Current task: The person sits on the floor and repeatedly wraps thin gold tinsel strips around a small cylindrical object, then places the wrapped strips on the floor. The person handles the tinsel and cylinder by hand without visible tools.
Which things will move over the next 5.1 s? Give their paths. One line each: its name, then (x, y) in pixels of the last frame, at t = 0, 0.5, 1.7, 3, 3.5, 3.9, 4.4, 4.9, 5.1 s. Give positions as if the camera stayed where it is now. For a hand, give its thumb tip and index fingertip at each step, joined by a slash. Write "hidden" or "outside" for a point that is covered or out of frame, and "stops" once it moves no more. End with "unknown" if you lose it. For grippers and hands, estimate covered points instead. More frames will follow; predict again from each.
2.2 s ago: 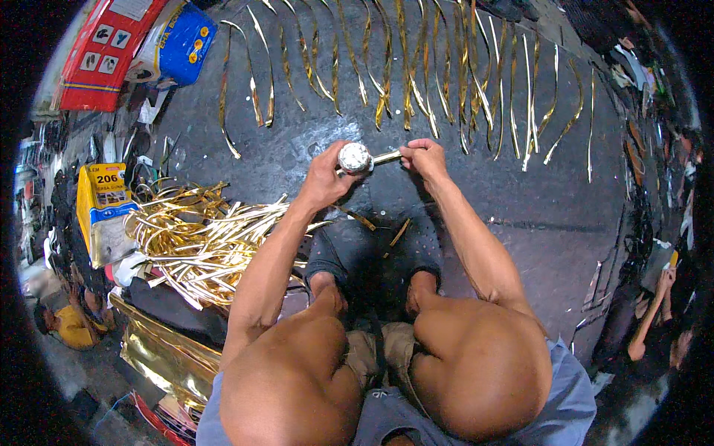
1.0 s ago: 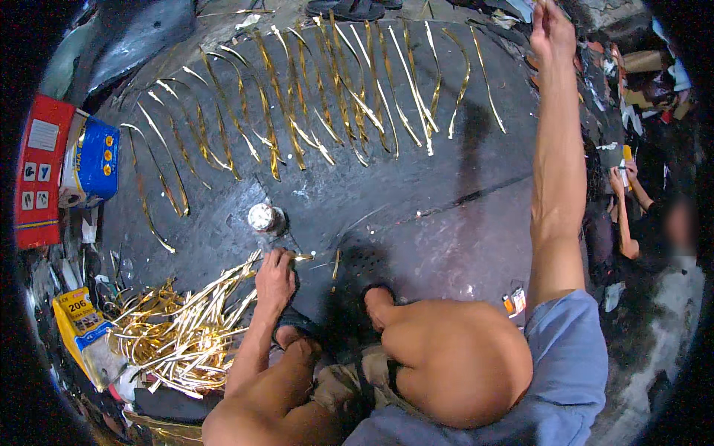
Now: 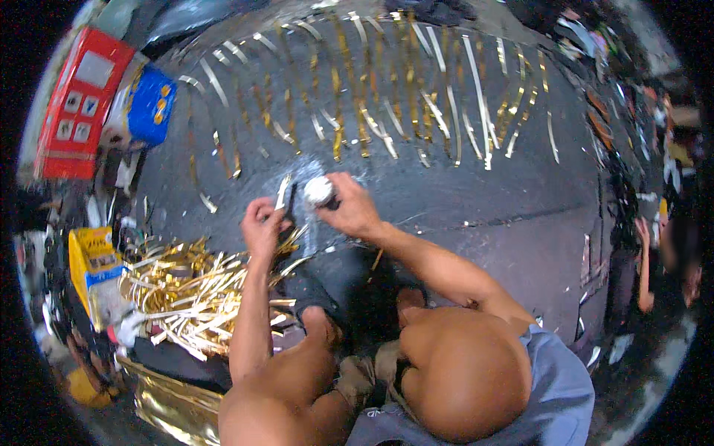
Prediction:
small cylindrical bottle with white end: (321, 192) (330, 174) (322, 195) (330, 197) (330, 197) (330, 197) (336, 167) (370, 167) (339, 174)
thin gold strip: (282, 198) (305, 229) (285, 226) (618, 66) (533, 124) stops
thin gold strip: hidden hidden hidden hidden (190, 258) (236, 223) (307, 215) stops
left hand: (279, 210)/(275, 203) (304, 221)/(309, 204) (335, 207)/(323, 182) (254, 258)/(247, 253) (207, 261)/(206, 261) (229, 229)/(225, 220) (305, 218)/(308, 202) (314, 219)/(312, 197) (312, 210)/(308, 192)
right hand: (318, 210)/(326, 179) (321, 185)/(341, 159) (354, 188)/(356, 176) (621, 68)/(620, 61) (537, 172)/(536, 173) (344, 214)/(345, 172) (331, 179)/(355, 154) (363, 175)/(389, 154) (339, 187)/(361, 158)

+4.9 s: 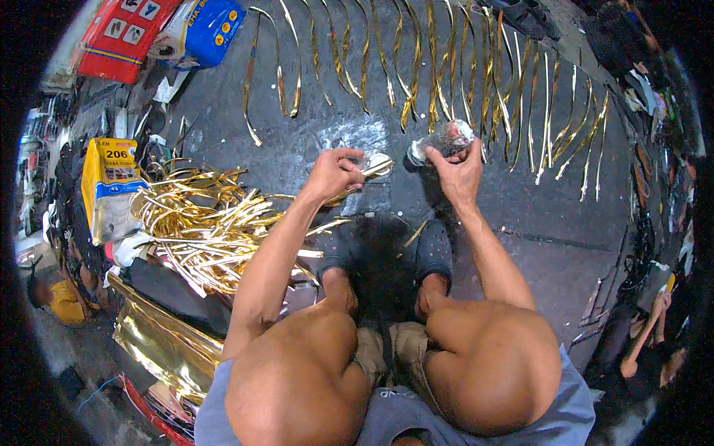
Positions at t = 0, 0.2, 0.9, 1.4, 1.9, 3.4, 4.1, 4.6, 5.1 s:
small cylindrical bottle with white end: (443, 143) (413, 140) (380, 161) (382, 164) (385, 162) (388, 155) (387, 147) (433, 144) (378, 164)
thin gold strip: (355, 181) (349, 177) (317, 180) (413, 156) (610, 93) (611, 160) stops
thin gold strip: hidden hidden hidden hidden hidden (314, 187) (329, 190) (359, 169) (311, 178)
left hand: (361, 179)/(364, 158) (360, 170)/(359, 152) (386, 174)/(384, 148) (382, 172)/(384, 150) (374, 182)/(375, 143) (309, 192)/(305, 190) (337, 186)/(350, 171) (358, 172)/(359, 167) (378, 177)/(381, 144)
right hand: (425, 150)/(455, 137) (400, 154)/(427, 132) (400, 162)/(407, 150) (463, 147)/(466, 149) (671, 148)/(664, 123) (373, 168)/(391, 145) (373, 158)/(398, 135) (414, 151)/(443, 136) (382, 180)/(393, 145)

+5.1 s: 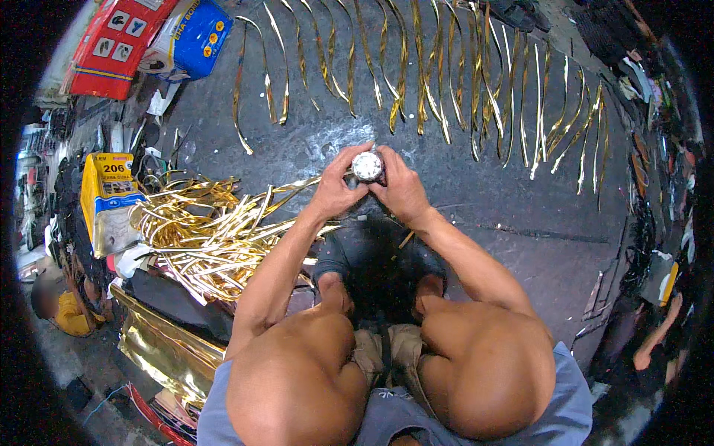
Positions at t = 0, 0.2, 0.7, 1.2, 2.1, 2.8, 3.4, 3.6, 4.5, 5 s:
small cylindrical bottle with white end: (367, 167) (363, 160) (366, 159) (370, 160) (366, 161) (384, 140) (381, 153) (372, 155) (367, 165) (372, 165)
thin gold strip: (303, 184) (303, 184) (390, 159) (557, 105) (461, 73) stops
thin gold strip: hidden hidden hidden hidden (315, 169) (331, 189) (299, 185) (302, 184) (397, 152) (501, 8)
left hand: (366, 180)/(368, 148) (361, 179)/(363, 151) (357, 171)/(364, 148) (356, 172)/(363, 144) (315, 177)/(315, 176) (342, 180)/(351, 160) (350, 170)/(348, 169) (356, 172)/(356, 153) (367, 176)/(363, 151) (366, 179)/(364, 150)
right hand: (372, 183)/(380, 148) (388, 169)/(397, 146) (409, 151)/(420, 145) (662, 143)/(650, 97) (489, 144)/(486, 140) (373, 150)/(400, 127) (371, 168)/(392, 138) (367, 175)/(382, 141) (458, 133)/(464, 120) (626, 70)/(616, 25)

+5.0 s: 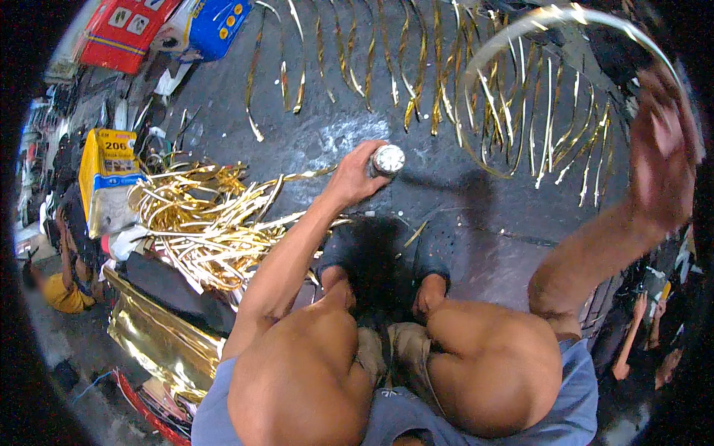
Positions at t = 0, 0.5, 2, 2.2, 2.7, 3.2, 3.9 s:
small cylindrical bottle with white end: (387, 161) (388, 162) (411, 135) (441, 142) (381, 151) (389, 158) (385, 157)
thin gold strip: (535, 22) (530, 7) (422, 57) stops
thin gold strip: hidden (318, 185) (354, 181) (367, 169) (319, 172) (314, 175) (422, 152)
left hand: (381, 174)/(382, 144) (303, 190)/(305, 176) (359, 181)/(371, 162) (364, 177)/(369, 168) (371, 167)/(376, 144) (382, 171)/(383, 145) (381, 171)/(384, 147)
right hand: (647, 97)/(641, 55) outside (395, 146)/(421, 131) (426, 145)/(450, 135) (382, 171)/(398, 136) (407, 167)/(412, 148) (466, 147)/(476, 132)

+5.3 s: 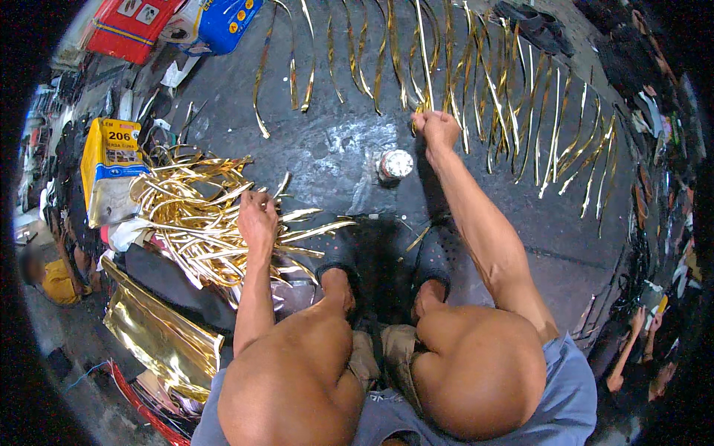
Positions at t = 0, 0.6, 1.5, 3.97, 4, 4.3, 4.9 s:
small cylindrical bottle with white end: (394, 166) (425, 140) (393, 154) (397, 166) (397, 166) (395, 164) (402, 150)
thin gold strip: (274, 194) (358, 166) (315, 185) (329, 50) stops
thin gold strip: hidden hidden hidden (238, 162) (242, 153) (241, 154) (337, 194)
left hand: (271, 199)/(270, 197) (352, 175)/(358, 164) (370, 173)/(367, 159) (234, 171)/(234, 161) (235, 170)/(237, 160) (243, 158)/(242, 154) (354, 185)/(364, 170)
right hand: (423, 117)/(426, 113) (403, 151)/(431, 134) (387, 175)/(406, 143) (421, 138)/(421, 125) (427, 149)/(424, 130) (389, 181)/(401, 145) (389, 158)/(415, 140)

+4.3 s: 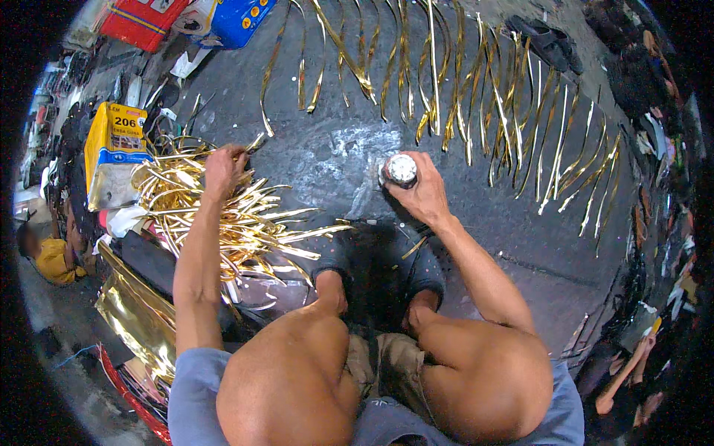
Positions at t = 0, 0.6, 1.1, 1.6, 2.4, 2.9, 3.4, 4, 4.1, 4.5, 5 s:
small cylindrical bottle with white end: (399, 171) (408, 158) (412, 159) (387, 171) (401, 173) (400, 177) (400, 177) (400, 177) (403, 176) (396, 155) (439, 159)
thin gold strip: (248, 149) (340, 197) (286, 177) (286, 172) (470, 176) (422, 59) (405, 30) (388, 70) stops
thin gold strip: hidden hidden hidden hidden hidden hidden (239, 161) (331, 165) (350, 170) (340, 188) (314, 179)
left hand: (249, 153)/(249, 149) (357, 189)/(369, 175) (375, 176)/(376, 172) (395, 188)/(395, 158) (399, 187)/(401, 162) (288, 154)/(288, 132) (232, 161)/(233, 154) (323, 168)/(328, 162) (343, 176)/(350, 168) (350, 186)/(362, 172) (369, 179)/(371, 177)
right hand: (392, 188)/(407, 152) (394, 164)/(421, 149) (401, 172)/(429, 151) (411, 182)/(417, 161) (603, 210)/(596, 168) outside (433, 36)/(435, 34) (409, 183)/(412, 152) (397, 189)/(406, 159) (391, 165)/(407, 161) (428, 171)/(445, 169)

